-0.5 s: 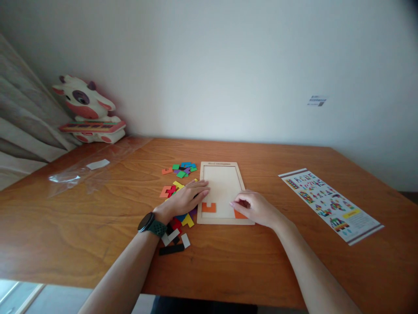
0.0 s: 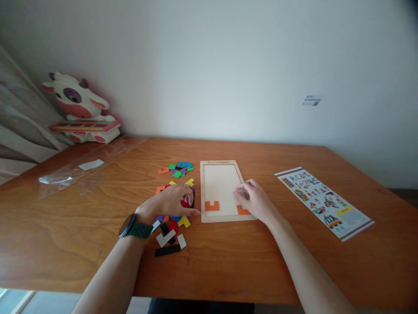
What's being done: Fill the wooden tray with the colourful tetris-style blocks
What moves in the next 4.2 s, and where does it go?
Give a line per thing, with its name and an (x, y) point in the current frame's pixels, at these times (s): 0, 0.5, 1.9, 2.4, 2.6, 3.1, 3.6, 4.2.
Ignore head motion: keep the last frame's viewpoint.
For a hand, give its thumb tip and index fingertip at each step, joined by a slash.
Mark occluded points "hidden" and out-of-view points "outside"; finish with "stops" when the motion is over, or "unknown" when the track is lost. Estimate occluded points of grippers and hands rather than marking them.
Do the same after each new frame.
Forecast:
purple block: (195, 215) (195, 215) (191, 226) (191, 228) (192, 229) (192, 223) stops
left hand: (199, 213)/(189, 206) (194, 216)/(189, 215) (192, 192)/(190, 188) (193, 193)/(189, 189) (182, 176)/(181, 176) (166, 180)/(175, 174) (178, 186)/(176, 185) (180, 182)/(179, 177)
right hand: (236, 192)/(236, 192) (228, 201)/(226, 196) (191, 230)/(191, 225) (187, 239)/(188, 225) (188, 237)/(189, 227) (195, 225)/(192, 223) (209, 209)/(204, 209) (220, 196)/(216, 195)

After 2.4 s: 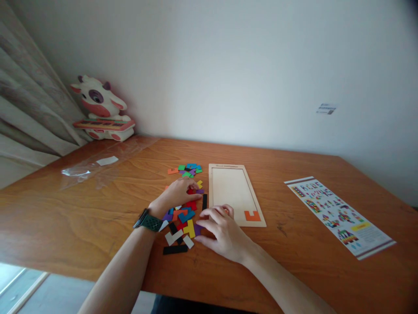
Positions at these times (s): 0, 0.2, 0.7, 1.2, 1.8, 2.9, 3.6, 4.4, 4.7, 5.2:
yellow T-shaped block: hidden hidden (182, 185) (182, 185) (182, 179) (230, 194) (234, 190) (218, 204) (219, 203) (218, 209)
left hand: (202, 195)/(198, 190) (192, 177)/(190, 177) (176, 180)/(184, 174) (187, 187)/(185, 186) (189, 182)/(189, 178) (223, 205)/(225, 195) (212, 195)/(215, 195) stops
right hand: (194, 239)/(196, 226) (195, 238)/(197, 228) (203, 226)/(200, 224) (218, 212)/(212, 211) (229, 199)/(225, 198) (234, 194)/(236, 188) (234, 192)/(234, 190) (224, 204)/(213, 201) (227, 204)/(213, 199) (222, 209)/(214, 208)

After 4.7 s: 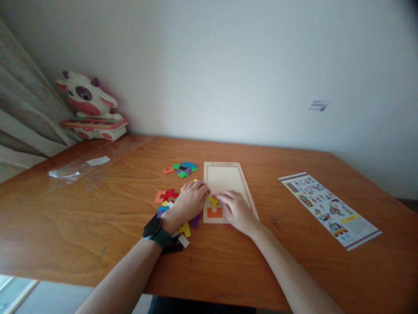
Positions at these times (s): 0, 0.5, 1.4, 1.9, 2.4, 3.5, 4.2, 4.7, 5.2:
yellow T-shaped block: (180, 188) (180, 188) (180, 188) (183, 186) (183, 185) (240, 201) (243, 211) stops
left hand: (207, 192)/(210, 194) (206, 193)/(209, 194) (195, 185)/(194, 181) (187, 187)/(187, 183) (185, 181)/(188, 182) (219, 201)/(220, 200) (216, 204)/(218, 204) stops
right hand: (222, 201)/(209, 197) (217, 207)/(209, 206) (227, 198)/(218, 196) (244, 187)/(241, 185) (239, 190)/(236, 189) (239, 197)/(236, 198) (237, 207)/(236, 205) (233, 210)/(237, 208) (232, 206)/(240, 210)

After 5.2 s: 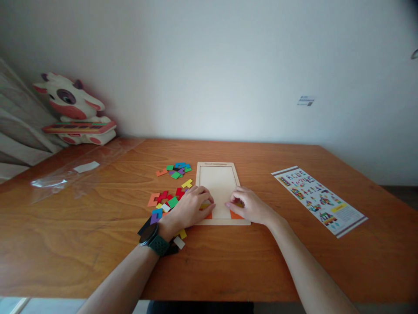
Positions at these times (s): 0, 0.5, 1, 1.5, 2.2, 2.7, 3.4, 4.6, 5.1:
left hand: (214, 204)/(213, 205) (206, 190)/(207, 193) (186, 189)/(180, 188) (186, 197)/(181, 189) (190, 203)/(186, 190) (185, 209)/(180, 198) (177, 217)/(173, 212) (179, 214)/(174, 205) (176, 208)/(177, 200)
right hand: (227, 204)/(235, 207) (226, 197)/(234, 204) (230, 193)/(233, 198) stops

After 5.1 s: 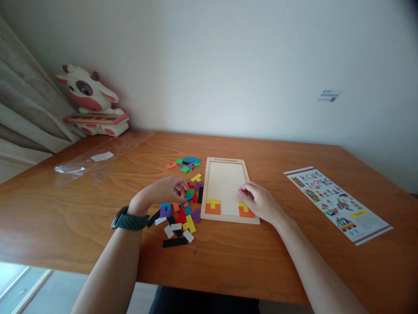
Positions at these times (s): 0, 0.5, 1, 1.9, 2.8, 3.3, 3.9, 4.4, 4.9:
blue L-shaped block: (185, 199) (185, 197) (193, 196) (226, 192) (235, 196) (235, 206) (237, 209) stops
left hand: (185, 201)/(186, 193) (185, 202)/(188, 198) (203, 193)/(199, 189) (222, 189)/(219, 189) (221, 201)/(221, 200) stops
right hand: (238, 192)/(241, 197) (238, 192)/(241, 197) (237, 190)/(239, 195) (228, 195)/(229, 196) (233, 193)/(234, 191) (232, 201)/(228, 200) (237, 215)/(232, 203) (235, 213)/(232, 210) (231, 218)/(234, 210)

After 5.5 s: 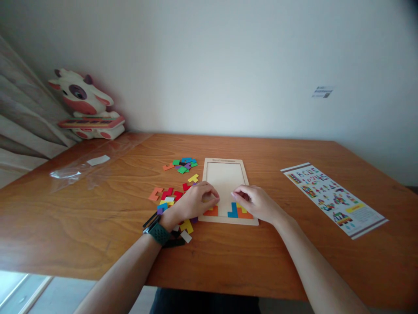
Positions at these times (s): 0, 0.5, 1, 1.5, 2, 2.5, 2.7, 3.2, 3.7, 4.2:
blue L-shaped block: hidden (186, 211) (191, 206) (191, 203) (190, 199) (194, 198) (193, 197) (195, 192) (221, 193) (224, 198)
left hand: (218, 198)/(217, 198) (191, 201)/(187, 196) (181, 204)/(187, 201) (186, 204)/(193, 199) (184, 200)/(194, 196) (192, 201)/(199, 195) (192, 200)/(199, 195) (197, 194)/(203, 191) (219, 193)/(218, 189) (221, 192)/(219, 191)
right hand: (233, 195)/(233, 200) (237, 190)/(237, 193) (236, 190)/(236, 193) (235, 191)/(235, 194) (235, 191)/(235, 194) (234, 191)/(235, 194) (234, 191)/(235, 194) (235, 191)/(235, 194) (223, 198)/(222, 199) (222, 200)/(224, 203)

